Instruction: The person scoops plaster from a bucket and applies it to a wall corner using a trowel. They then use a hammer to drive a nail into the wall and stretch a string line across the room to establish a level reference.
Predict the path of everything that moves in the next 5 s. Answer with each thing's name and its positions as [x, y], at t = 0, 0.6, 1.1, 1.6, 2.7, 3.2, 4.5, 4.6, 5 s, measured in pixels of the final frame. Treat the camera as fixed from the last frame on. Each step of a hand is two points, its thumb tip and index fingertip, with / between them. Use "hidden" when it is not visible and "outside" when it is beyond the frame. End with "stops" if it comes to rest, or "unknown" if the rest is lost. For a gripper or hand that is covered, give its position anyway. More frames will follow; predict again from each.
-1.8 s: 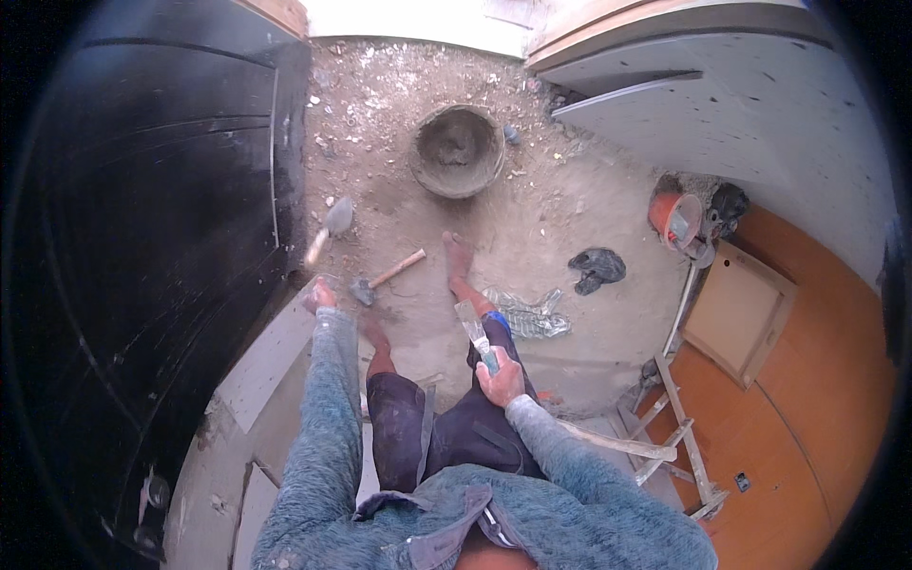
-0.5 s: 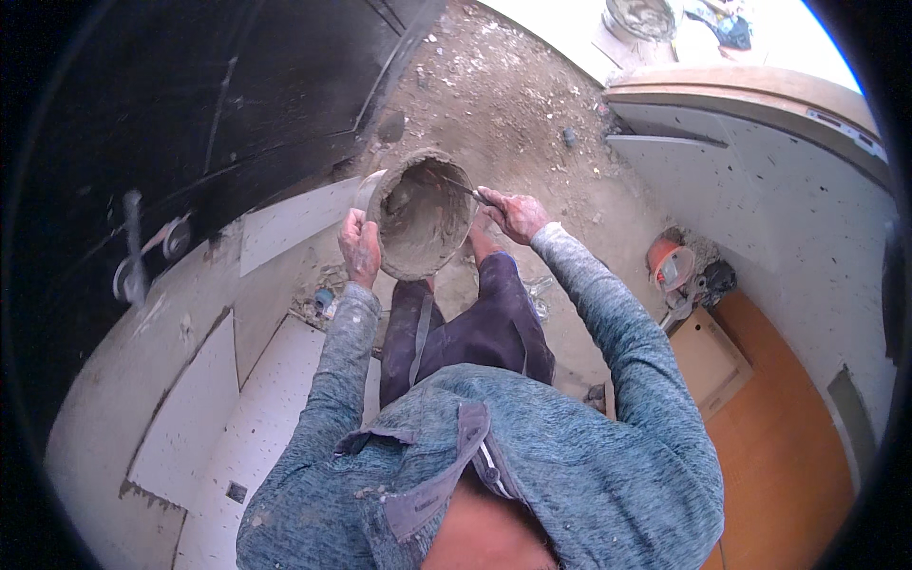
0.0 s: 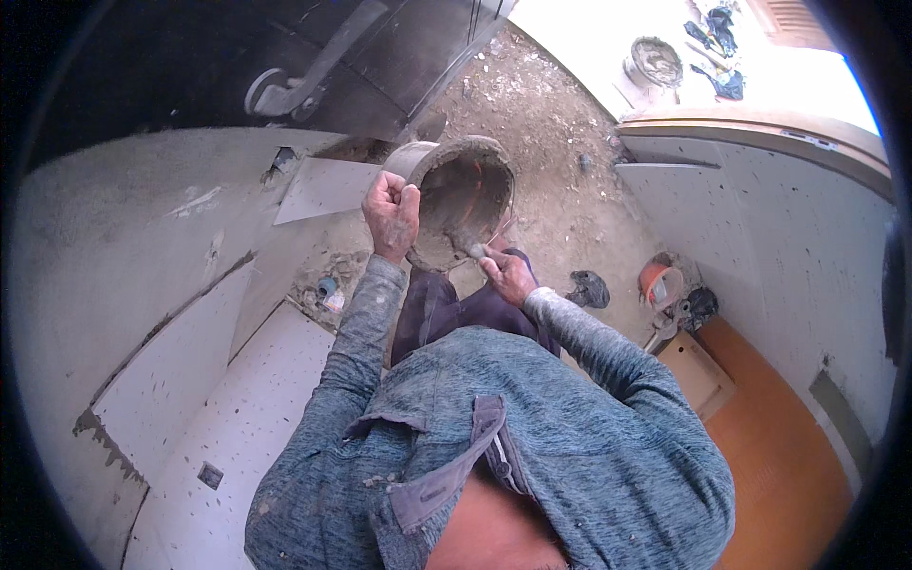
mortar-coated bucket: [456, 201] [367, 249] [340, 269] [360, 315] [333, 367] [344, 357] [326, 429] [318, 436] [271, 448]
green-handled putty knife: [476, 251] [392, 305] [413, 268] [426, 280] [359, 371] [390, 324] hidden hidden hidden
left hand: [412, 187]/[404, 195] [327, 235]/[329, 247] [312, 272]/[319, 282] [328, 294]/[333, 308] [358, 344]/[332, 359] [333, 353]/[342, 359] [314, 380]/[320, 391] [307, 385]/[313, 396] [273, 402]/[279, 411]
right hand: [486, 263]/[485, 250] [401, 303]/[390, 303] [431, 286]/[430, 268] [439, 289]/[440, 284] [366, 360]/[367, 379] [407, 336]/[402, 325] [365, 313]/[362, 296] [354, 327]/[354, 308] [294, 339]/[289, 322]

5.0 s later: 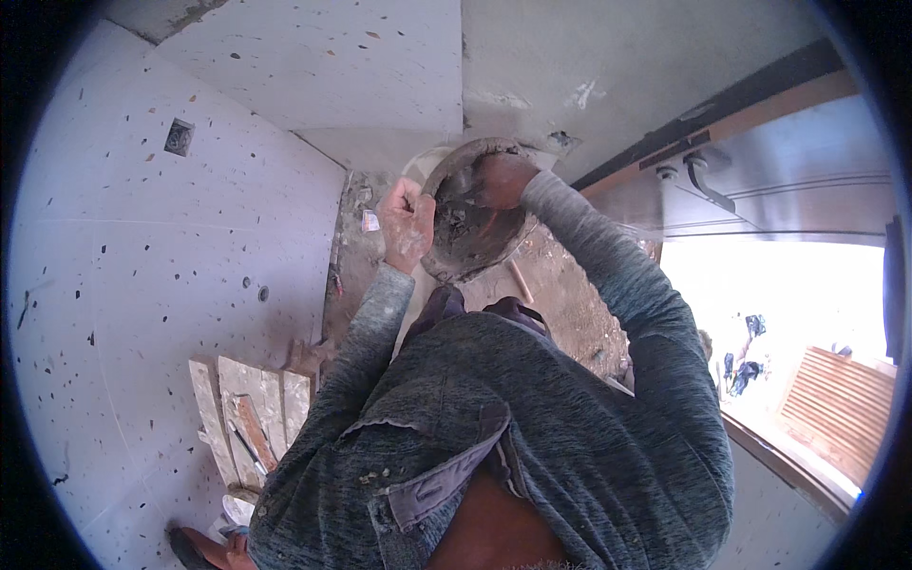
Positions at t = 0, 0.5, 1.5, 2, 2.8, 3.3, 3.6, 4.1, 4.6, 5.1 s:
mortar-coated bucket: [473, 214] [439, 192] [351, 146] [301, 146] [270, 138] [273, 151] [278, 158] [281, 160] [271, 159] [288, 157]
green-handled putty knife: hidden [423, 195] [355, 148] [308, 134] [223, 46] [155, 62] [170, 61] [169, 74] [151, 88] [137, 82]
left hand: [425, 198]/[417, 207] [387, 170]/[378, 181] [307, 137]/[303, 147] [264, 140]/[262, 150] [233, 138]/[234, 148] [248, 132]/[249, 140] [257, 137]/[260, 145] [260, 140]/[262, 144] [252, 143]/[256, 146] [267, 141]/[269, 145]
right hand: [482, 202]/[486, 192] [445, 193]/[447, 186] [362, 154]/[368, 142] [303, 151]/[311, 148] [234, 35]/[239, 31] [160, 79]/[149, 62] [179, 88]/[161, 77] [176, 89]/[161, 81] [157, 93]/[151, 82] [142, 82]/[137, 72]

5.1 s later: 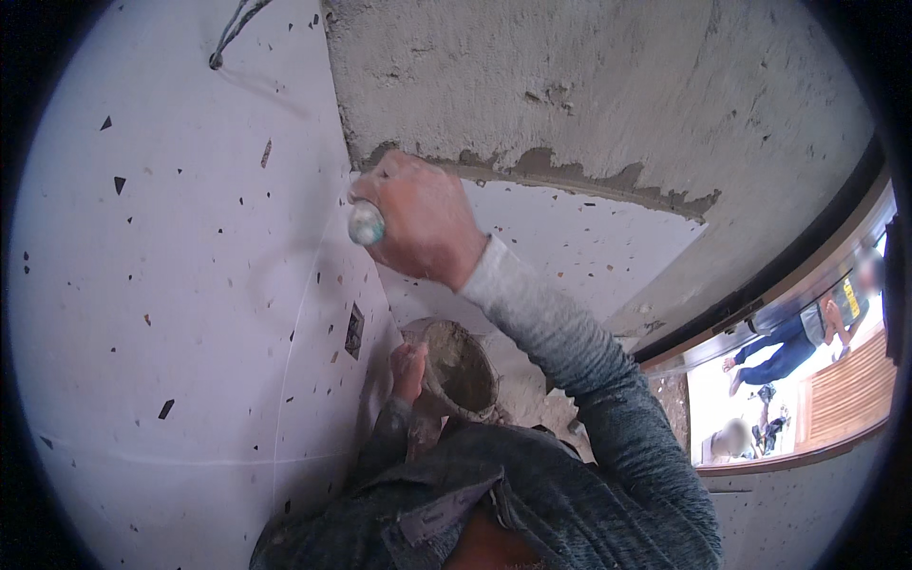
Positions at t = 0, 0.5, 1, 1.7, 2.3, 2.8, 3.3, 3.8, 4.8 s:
green-handled putty knife: [366, 221] [413, 223] [423, 204] [367, 234] [343, 241] [423, 180] [358, 233] [412, 192] [429, 182]
left hand: [424, 348]/[425, 352] [435, 355]/[433, 357] [439, 356]/[440, 354] [442, 354]/[439, 356] [440, 362]/[440, 355] [438, 359]/[434, 353] [438, 369]/[438, 354] [438, 370]/[438, 353] [441, 358]/[439, 358]
right hand: [381, 229]/[370, 203] [425, 241]/[404, 214] [420, 219]/[400, 189] [377, 253]/[362, 232] [362, 233]/[357, 219] [410, 197]/[391, 169] [375, 237]/[353, 222] [404, 201]/[387, 183] [406, 187]/[423, 166]

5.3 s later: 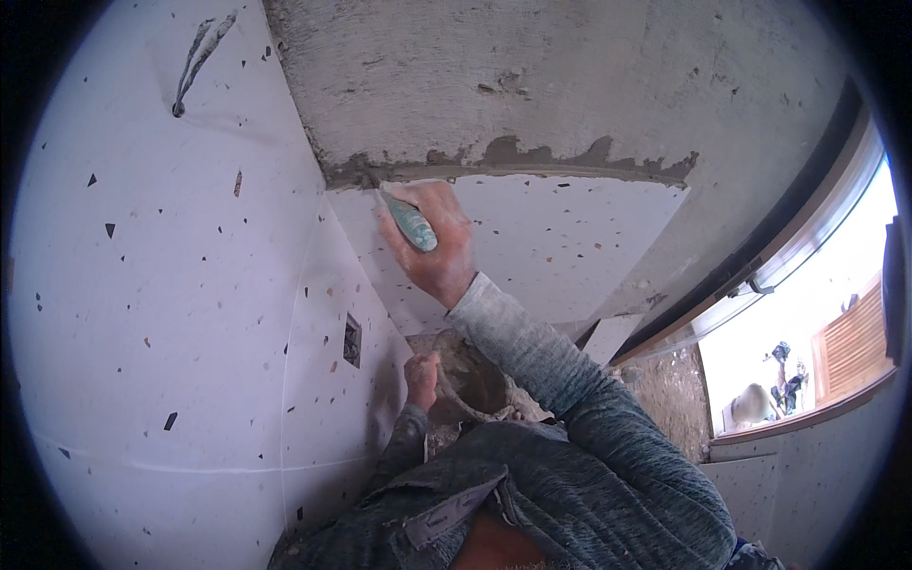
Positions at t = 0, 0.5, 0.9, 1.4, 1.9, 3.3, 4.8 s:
mortar-coated bucket: [470, 378] [470, 375] [470, 377] [496, 385] [559, 367] [662, 402] [655, 413]
green-handled putty knife: [405, 218] [459, 211] [555, 228] [559, 366] [565, 382] [603, 433] [556, 490]
left hand: [437, 359]/[436, 359] [436, 361]/[433, 364] [435, 380]/[434, 362] [457, 383]/[462, 365] [525, 361]/[526, 343] [668, 367]/[670, 371] [674, 380]/[664, 384]
right hand: [390, 216]/[402, 194] [454, 216]/[467, 196] [563, 233]/[580, 222] [595, 358]/[591, 359] [608, 380]/[608, 383] [648, 429]/[641, 438] [575, 511]/[565, 529]

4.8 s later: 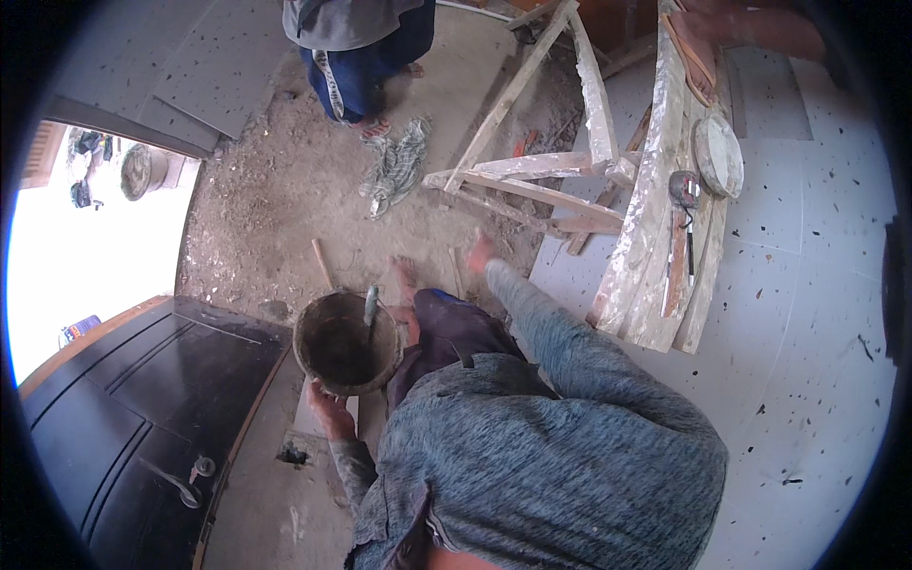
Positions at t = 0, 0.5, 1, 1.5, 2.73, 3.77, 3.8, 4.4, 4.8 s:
mortar-coated bucket: [348, 343] [333, 324] [340, 301] [351, 287] [437, 233] stops
left hand: [315, 382]/[323, 375] [302, 366]/[309, 361] [309, 340]/[315, 339] [316, 327]/[322, 330] [422, 410]/[411, 420] [353, 400]/[355, 397] [352, 398]/[354, 394] [332, 366]/[334, 364] [327, 353]/[327, 351]
right hand: [466, 250]/[479, 230] [520, 93]/[525, 103] [410, 198]/[415, 186] [373, 227]/[381, 235] [442, 250]/[449, 246] [453, 302]/[456, 301] [454, 301]/[457, 300] [449, 291]/[454, 285] [440, 277]/[445, 273]

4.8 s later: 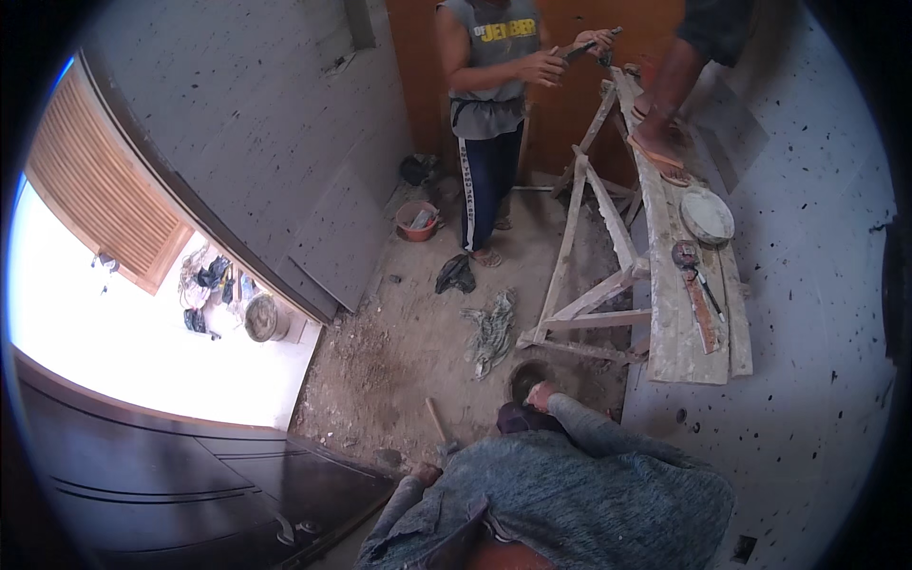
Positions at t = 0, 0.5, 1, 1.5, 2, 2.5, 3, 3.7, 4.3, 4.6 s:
left hand: [437, 473]/[437, 473] [419, 475]/[417, 475] [421, 467]/[419, 469] [419, 459]/[417, 460] [422, 421]/[424, 424] [425, 404]/[422, 409] [424, 367]/[421, 371] [412, 325]/[405, 332] [435, 238]/[420, 240] [447, 241]/[428, 231]
right hand: [533, 406]/[537, 403] [540, 407]/[542, 404] [544, 417]/[546, 414] [541, 403]/[544, 401] [537, 351]/[538, 352] [532, 357]/[534, 361] [529, 347]/[533, 350] [521, 309]/[524, 313] [512, 242]/[516, 247] [502, 236]/[504, 238]

